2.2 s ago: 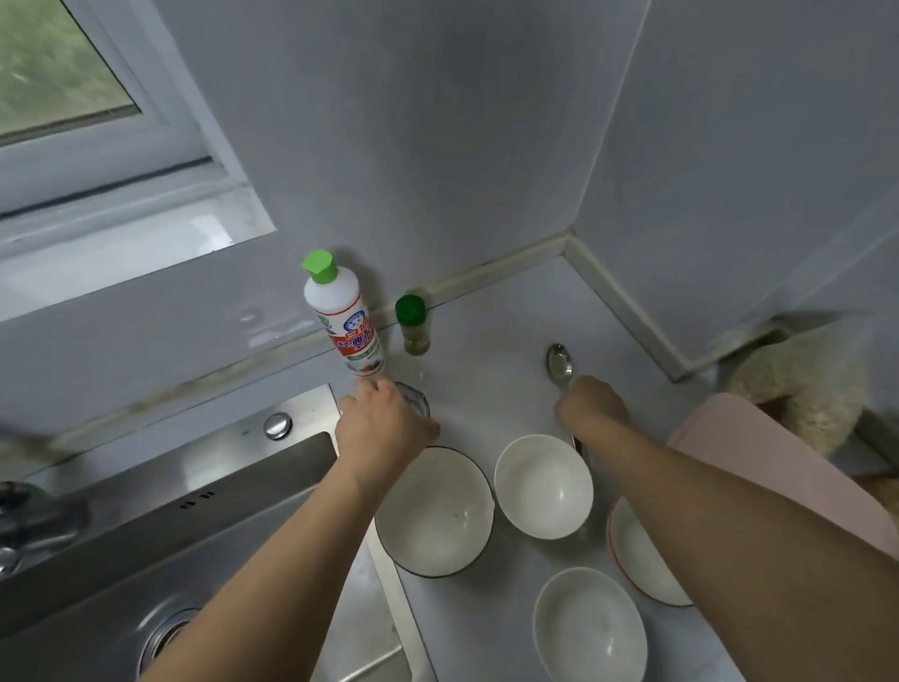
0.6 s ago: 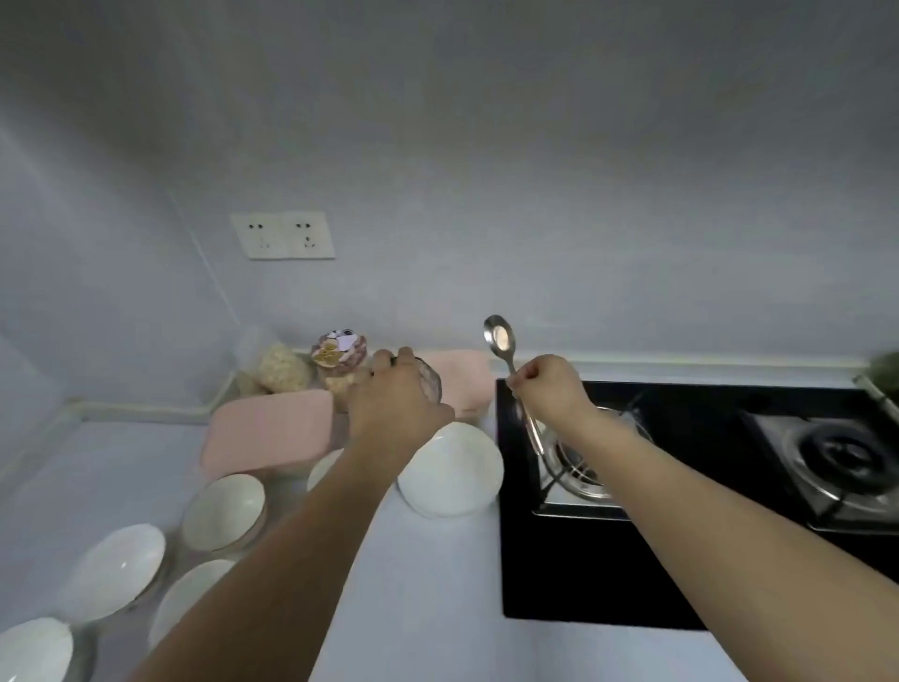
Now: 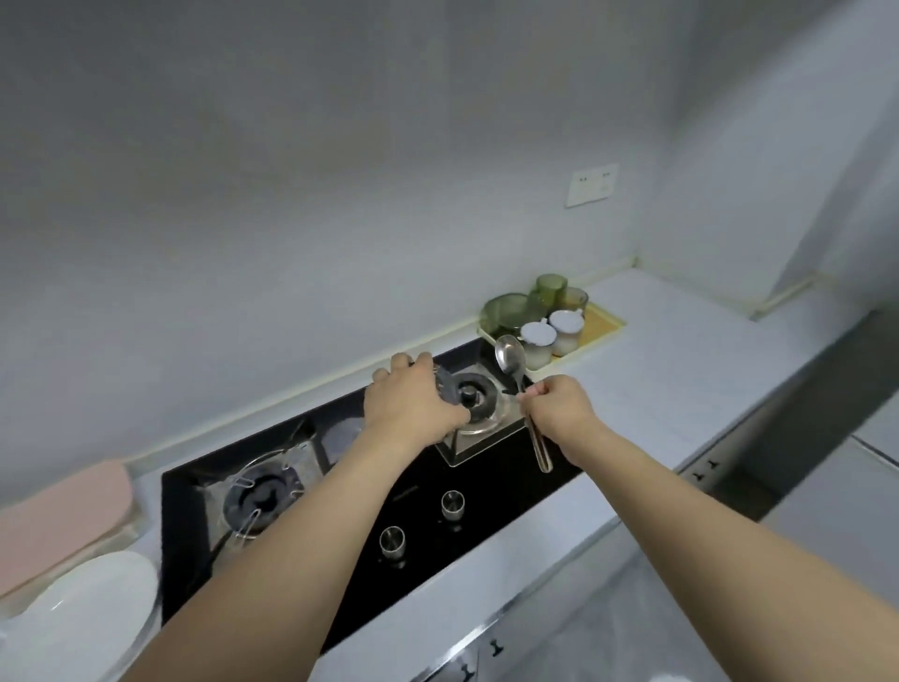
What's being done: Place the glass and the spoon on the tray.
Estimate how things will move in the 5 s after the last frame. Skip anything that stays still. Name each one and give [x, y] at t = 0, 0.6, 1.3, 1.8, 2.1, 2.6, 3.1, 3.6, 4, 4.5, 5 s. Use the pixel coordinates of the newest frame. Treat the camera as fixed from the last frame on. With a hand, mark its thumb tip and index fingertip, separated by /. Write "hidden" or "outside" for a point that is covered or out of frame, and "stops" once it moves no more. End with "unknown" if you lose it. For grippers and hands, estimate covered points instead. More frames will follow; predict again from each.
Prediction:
gray textured drinking glass: [444, 388] [561, 311] [601, 259] [602, 261] [597, 266] [586, 282] [580, 284] stops
metal spoon: [524, 398] [632, 332] [647, 303] [639, 308] [622, 314] [606, 319] [596, 318] stops
left hand: [463, 415]/[433, 369] [581, 314]/[552, 287] [621, 243]/[591, 228] [622, 247]/[598, 234] [615, 258]/[593, 244] [602, 277]/[582, 260] [598, 281]/[577, 264] [588, 270]/[573, 261] [581, 264]/[571, 257] [577, 262]/[565, 256] [575, 261]/[562, 256]
right hand: [519, 397]/[532, 407] [631, 333]/[632, 339] [648, 309]/[644, 311] [638, 313]/[635, 313] [625, 317]/[619, 316] [605, 320]/[600, 319] [595, 319]/[592, 316] stops

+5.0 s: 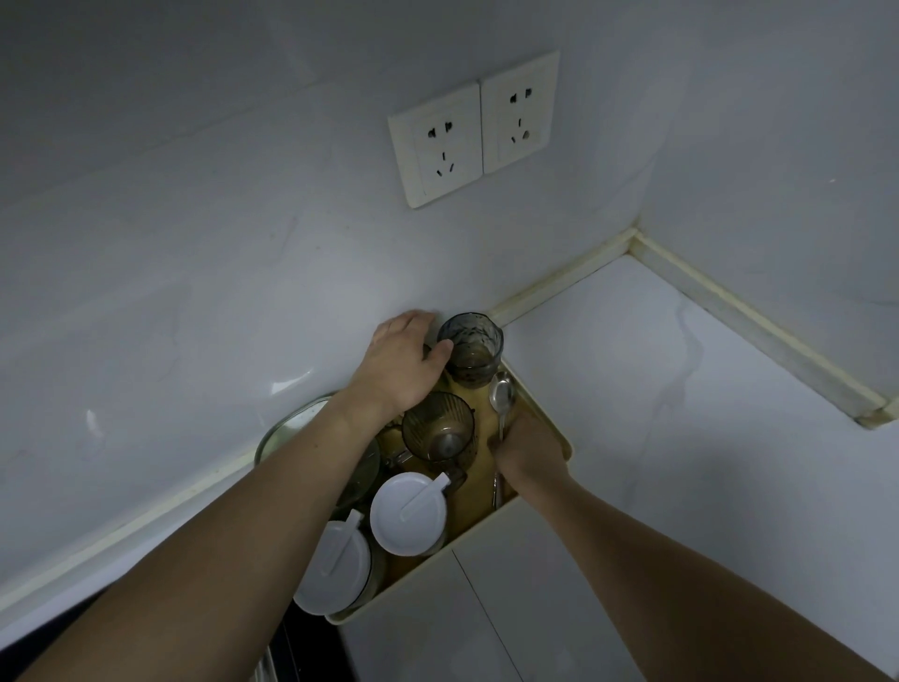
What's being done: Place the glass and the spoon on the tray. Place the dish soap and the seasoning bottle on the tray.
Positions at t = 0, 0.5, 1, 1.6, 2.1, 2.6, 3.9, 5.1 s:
left hand: [448, 338]/[431, 309] [378, 402]/[359, 350] outside unknown
right hand: [498, 435]/[498, 437] [504, 435]/[511, 425] outside/[205, 610] unknown

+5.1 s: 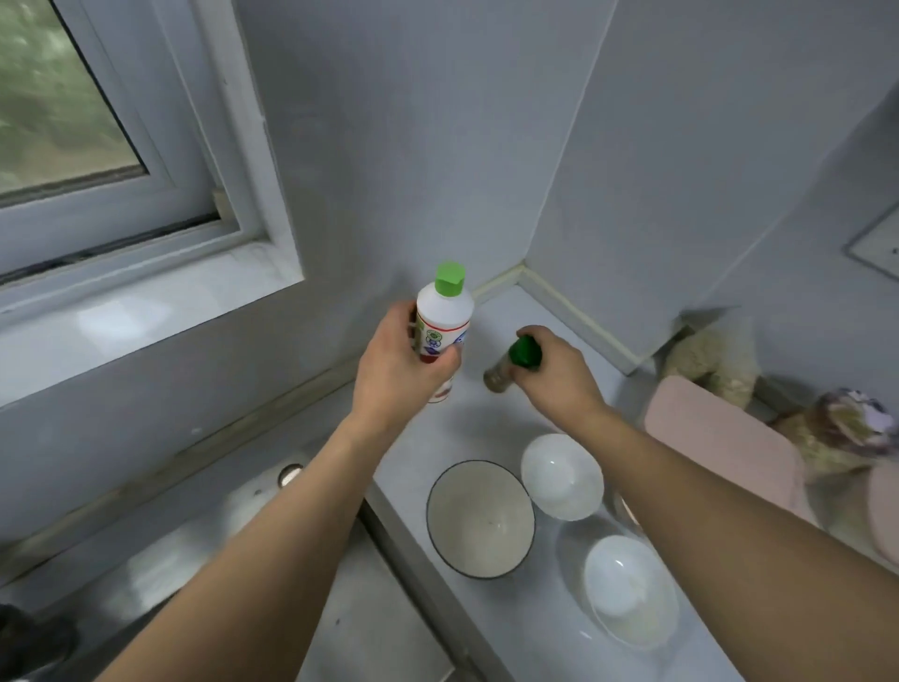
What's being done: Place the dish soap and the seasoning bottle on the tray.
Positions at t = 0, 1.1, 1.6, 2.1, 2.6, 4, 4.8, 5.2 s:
white dish soap bottle with green cap: [441, 332] outside hidden hidden hidden hidden hidden hidden
small seasoning bottle with green lid: [513, 364] outside hidden hidden hidden hidden hidden hidden

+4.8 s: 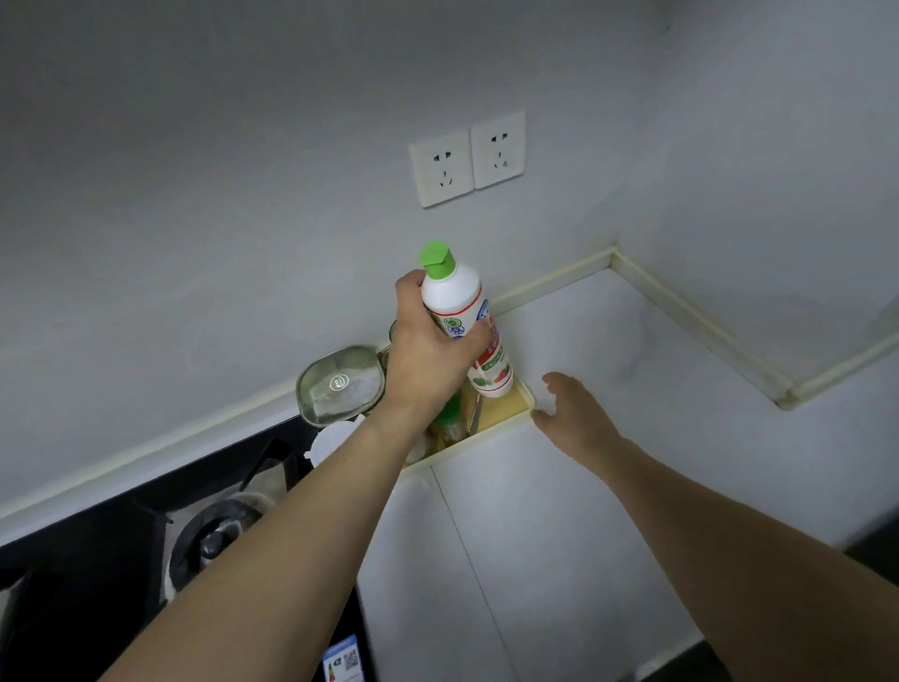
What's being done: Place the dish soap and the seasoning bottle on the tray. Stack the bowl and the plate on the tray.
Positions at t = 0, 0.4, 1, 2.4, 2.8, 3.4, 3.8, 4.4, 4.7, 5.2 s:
white dish soap bottle with green cap: [468, 321] [506, 338] [507, 350] [507, 362] stops
left hand: [487, 323]/[440, 281] [525, 342]/[490, 305] [530, 355]/[491, 324] [423, 397]/[381, 362] [228, 502]/[181, 461] outside unknown
right hand: [534, 413]/[545, 378] [550, 411]/[560, 379] [551, 409]/[563, 380] [479, 456]/[485, 421] [381, 501]/[383, 452] outside outside outside outside outside

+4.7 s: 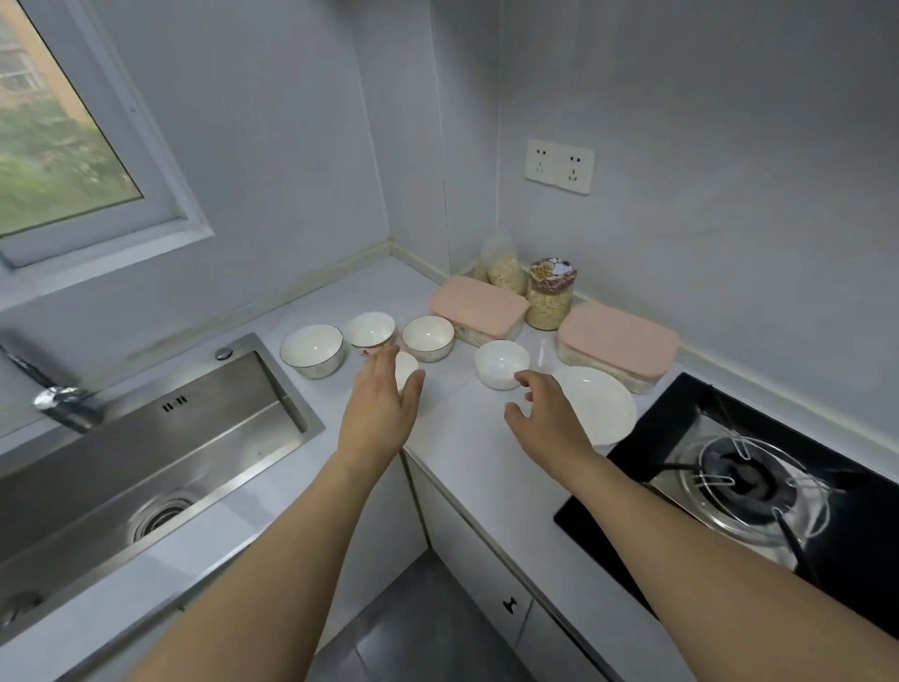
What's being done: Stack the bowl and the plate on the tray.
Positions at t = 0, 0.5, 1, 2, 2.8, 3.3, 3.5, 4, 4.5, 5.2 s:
white bowl with dark rim: [312, 350] [312, 350] [314, 349] [401, 295] [505, 330] [492, 341] [498, 339] [553, 357] [758, 497] outside
white plate: [593, 405] [593, 405] [593, 405] [593, 405] [585, 408] [587, 414] [592, 407] [668, 448] outside hidden
left hand: [417, 369]/[399, 343] [343, 335]/[331, 325] [290, 349]/[283, 360] [366, 301]/[375, 304] [470, 329]/[481, 332] [460, 341]/[473, 342] [464, 338]/[475, 341] [512, 356]/[522, 362] [708, 490]/[712, 488] outside
right hand: [510, 402]/[516, 372] [418, 362]/[427, 347] [354, 330]/[362, 321] [478, 327]/[481, 325] [562, 434]/[554, 429] [568, 437]/[563, 433] [575, 436]/[573, 429] [638, 482]/[637, 476] outside unknown

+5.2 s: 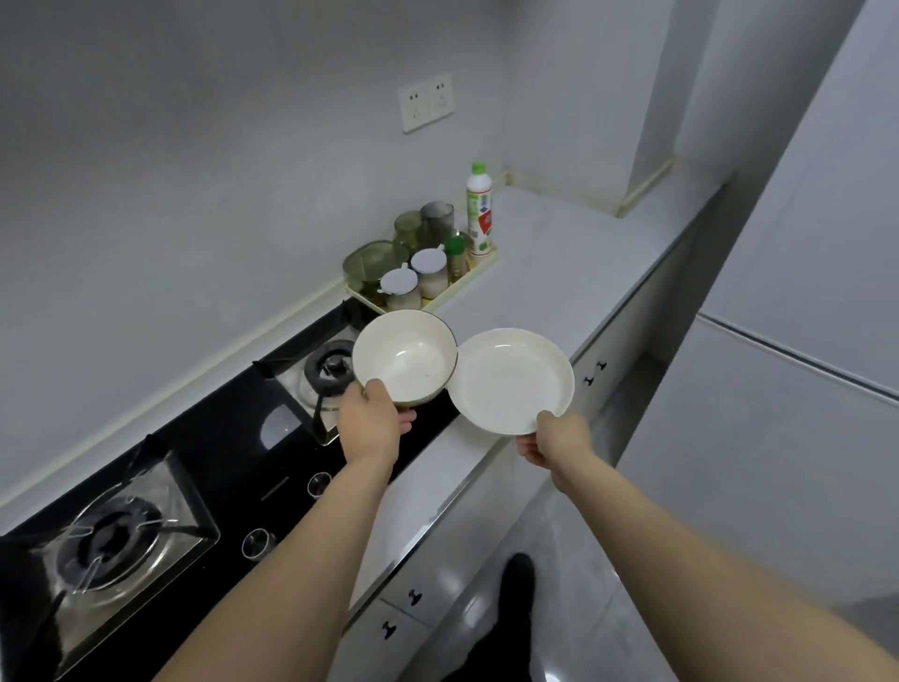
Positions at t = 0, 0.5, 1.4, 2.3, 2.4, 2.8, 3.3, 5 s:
white bowl with dark rim: [405, 357] [465, 240] [468, 89] [462, 109] [462, 109] [462, 109] [471, 122] [484, 190]
white plate: [510, 381] [541, 271] [533, 189] [494, 208] stops
left hand: [371, 388]/[380, 381] [439, 257]/[448, 260] [448, 106]/[459, 111] [441, 114]/[447, 127] [441, 113]/[446, 127] [441, 115]/[446, 126] [451, 129]/[456, 136] [463, 178]/[462, 185]
right hand: [547, 426]/[534, 423] [572, 305]/[562, 309] [556, 209]/[556, 210] [516, 218]/[515, 223] [514, 220]/[513, 225] [507, 222]/[509, 225] [510, 208]/[510, 217] [508, 179]/[505, 193]

